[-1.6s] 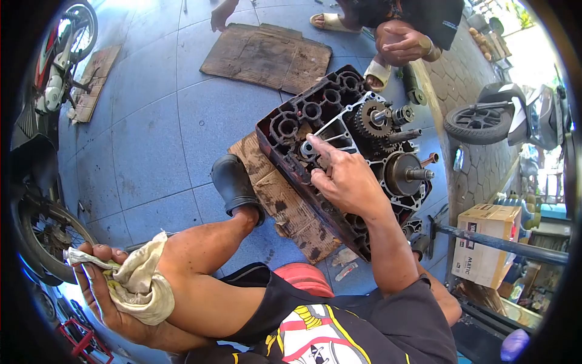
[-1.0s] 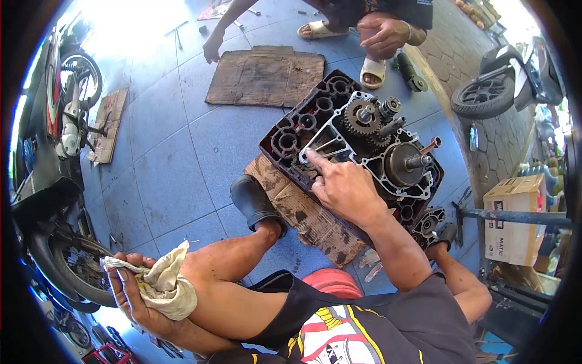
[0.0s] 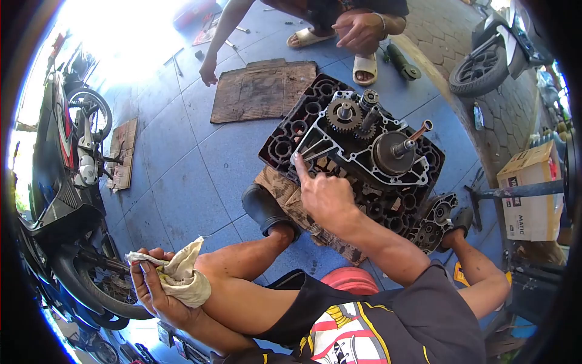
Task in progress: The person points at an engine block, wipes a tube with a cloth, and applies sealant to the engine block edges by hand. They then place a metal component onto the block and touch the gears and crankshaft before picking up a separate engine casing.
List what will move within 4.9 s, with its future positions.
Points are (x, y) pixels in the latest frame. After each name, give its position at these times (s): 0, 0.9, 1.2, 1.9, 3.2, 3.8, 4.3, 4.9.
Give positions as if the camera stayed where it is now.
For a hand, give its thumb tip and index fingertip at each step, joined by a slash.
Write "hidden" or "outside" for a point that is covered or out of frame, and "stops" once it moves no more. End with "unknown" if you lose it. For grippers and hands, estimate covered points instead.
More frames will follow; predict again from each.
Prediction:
small silver sealant tube: (141, 258) (229, 245) (253, 251) (260, 254) (219, 248) (226, 245) (248, 246) (257, 251)
dirty off-white cloth: (185, 278) (251, 276) (259, 280) (260, 286) (238, 275) (245, 276) (258, 279) (261, 282)
left hand: (141, 263)/(138, 250) (234, 253)/(232, 248) (254, 259)/(250, 252) (258, 265)/(252, 255) (216, 253)/(216, 252) (229, 252)/(228, 248) (249, 257)/(245, 251) (258, 264)/(253, 256)
right hand: (308, 189)/(300, 155) (290, 236)/(282, 180) (282, 279)/(258, 229) (282, 285)/(256, 233) (286, 195)/(332, 149) (299, 181)/(329, 143) (275, 267)/(260, 219) (270, 278)/(253, 235)

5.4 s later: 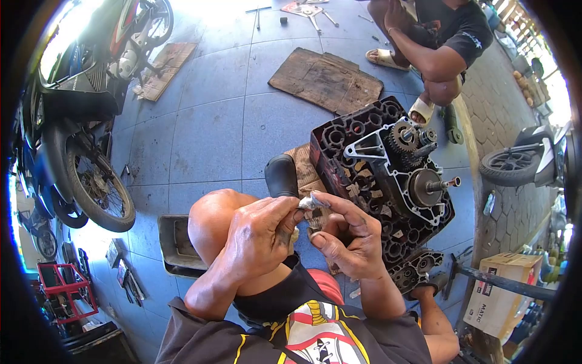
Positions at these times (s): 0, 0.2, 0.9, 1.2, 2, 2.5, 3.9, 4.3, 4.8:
small silver sealant tube: (306, 204) (293, 196) (255, 190) (255, 192) (262, 195) (267, 196) (274, 197) (283, 197) (312, 202)
dirty off-white cloth: (292, 238) (286, 234) (257, 220) (255, 220) (261, 223) (265, 224) (275, 224) (286, 228) (302, 233)
left hand: (298, 217)/(298, 209) (287, 206)/(288, 205) (256, 196)/(251, 194) (252, 197)/(252, 191) (256, 202)/(258, 193) (260, 204)/(262, 195) (269, 203)/(270, 195) (280, 201)/(279, 198) (303, 212)/(306, 202)
right hand: (313, 239)/(316, 193) (341, 222)/(343, 182) (379, 144)/(381, 130) (375, 145)/(378, 131) (379, 152)/(385, 137) (383, 158)/(387, 142) (377, 175)/(385, 149) (374, 175)/(385, 149) (329, 229)/(327, 190)

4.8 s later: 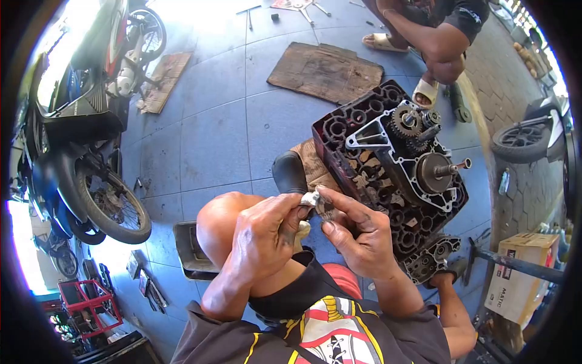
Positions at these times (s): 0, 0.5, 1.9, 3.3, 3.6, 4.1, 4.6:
small silver sealant tube: (308, 200) (308, 204) (282, 197) (412, 256) (401, 253) (347, 215) (318, 217)
dirty off-white cloth: (301, 233) (299, 236) (284, 225) (389, 287) (383, 281) (349, 252) (322, 240)
left hand: (300, 212)/(302, 202) (301, 215)/(303, 205) (279, 202)/(278, 195) (405, 259)/(406, 255) (391, 262)/(398, 253) (347, 223)/(348, 219) (317, 223)/(316, 217)
right hand: (327, 227)/(321, 188) (327, 230)/(319, 191) (385, 150)/(394, 137) (407, 268)/(423, 246) (399, 265)/(413, 244) (413, 210)/(425, 183) (404, 190)/(421, 159)

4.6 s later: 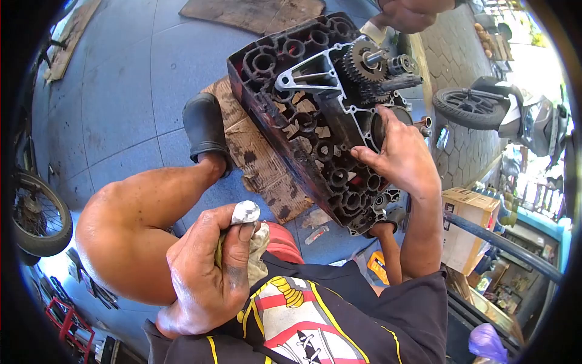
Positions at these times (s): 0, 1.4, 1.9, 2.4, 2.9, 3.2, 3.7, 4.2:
small silver sealant tube: (245, 214) (246, 230) (260, 225) (300, 217) (347, 233) (345, 237) (303, 220) (276, 226)
dirty off-white cloth: (257, 253) (256, 263) (273, 261) (302, 263) (331, 272) (328, 274) (303, 263) (283, 260)
left hand: (244, 225)/(241, 214) (248, 240)/(243, 228) (260, 236)/(259, 226) (298, 229)/(297, 218) (340, 243)/(342, 238) (336, 246)/(342, 239) (302, 233)/(299, 226) (276, 237)/(274, 228)
right hand: (359, 151)/(382, 113) (329, 160)/(377, 131) (334, 158)/(377, 135) (332, 230)/(351, 186) (352, 246)/(368, 221) (350, 250)/(361, 225) (351, 189)/(378, 152) (321, 143)/(384, 115)

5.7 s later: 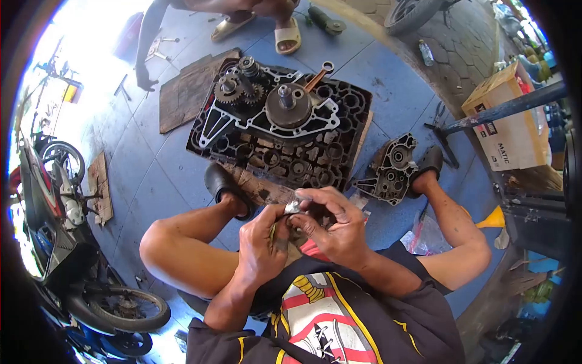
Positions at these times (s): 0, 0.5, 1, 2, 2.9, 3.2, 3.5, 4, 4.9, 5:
small silver sealant tube: (292, 208) (292, 212) (259, 203) (252, 198) (242, 183) (233, 179) (238, 182) (242, 188) stops
dirty off-white cloth: (293, 249) (289, 244) (271, 236) (263, 222) hidden hidden hidden hidden hidden hidden
left hand: (288, 221)/(288, 213) (285, 222)/(286, 211) (259, 209)/(260, 206) (250, 201)/(252, 202) (241, 190)/(238, 184) (233, 185)/(230, 178) (236, 189)/(234, 180) (210, 184)/(233, 183) (238, 194)/(234, 190) (235, 195)/(232, 192)
right hand: (295, 221)/(299, 190) (292, 222)/(293, 195) (294, 211)/(288, 185) (300, 137)/(319, 105) (301, 119)/(283, 76) (302, 116)/(272, 80) (314, 116)/(277, 84) (309, 109)/(276, 82) (320, 106)/(275, 83) (320, 108)/(278, 81)

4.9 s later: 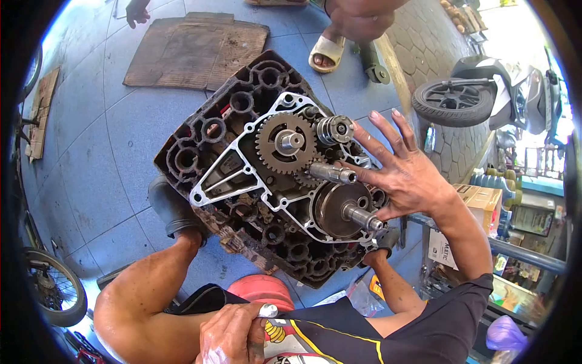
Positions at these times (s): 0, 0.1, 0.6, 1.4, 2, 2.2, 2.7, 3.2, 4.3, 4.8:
small silver sealant tube: (267, 311) (267, 314) (243, 330) outside outside (338, 359) (377, 345) (381, 338) (378, 338) hidden
dirty off-white cloth: hidden hidden (259, 345) outside outside outside (354, 363) (360, 357) (356, 357) outside
left hand: (259, 313)/(255, 309) (255, 313)/(252, 310) (245, 335)/(242, 326) outside outside/(344, 363) outside/(342, 356) (372, 350)/(371, 349) (377, 343)/(375, 342) (373, 343)/(373, 341) unknown
right hand: (374, 226)/(343, 166) (374, 229)/(349, 166) (410, 268)/(455, 221) (385, 321)/(412, 299) outside/(378, 347) (333, 362)/(378, 340) (374, 350)/(398, 348) (377, 346)/(399, 343) (369, 345)/(385, 343) outside/(409, 349)

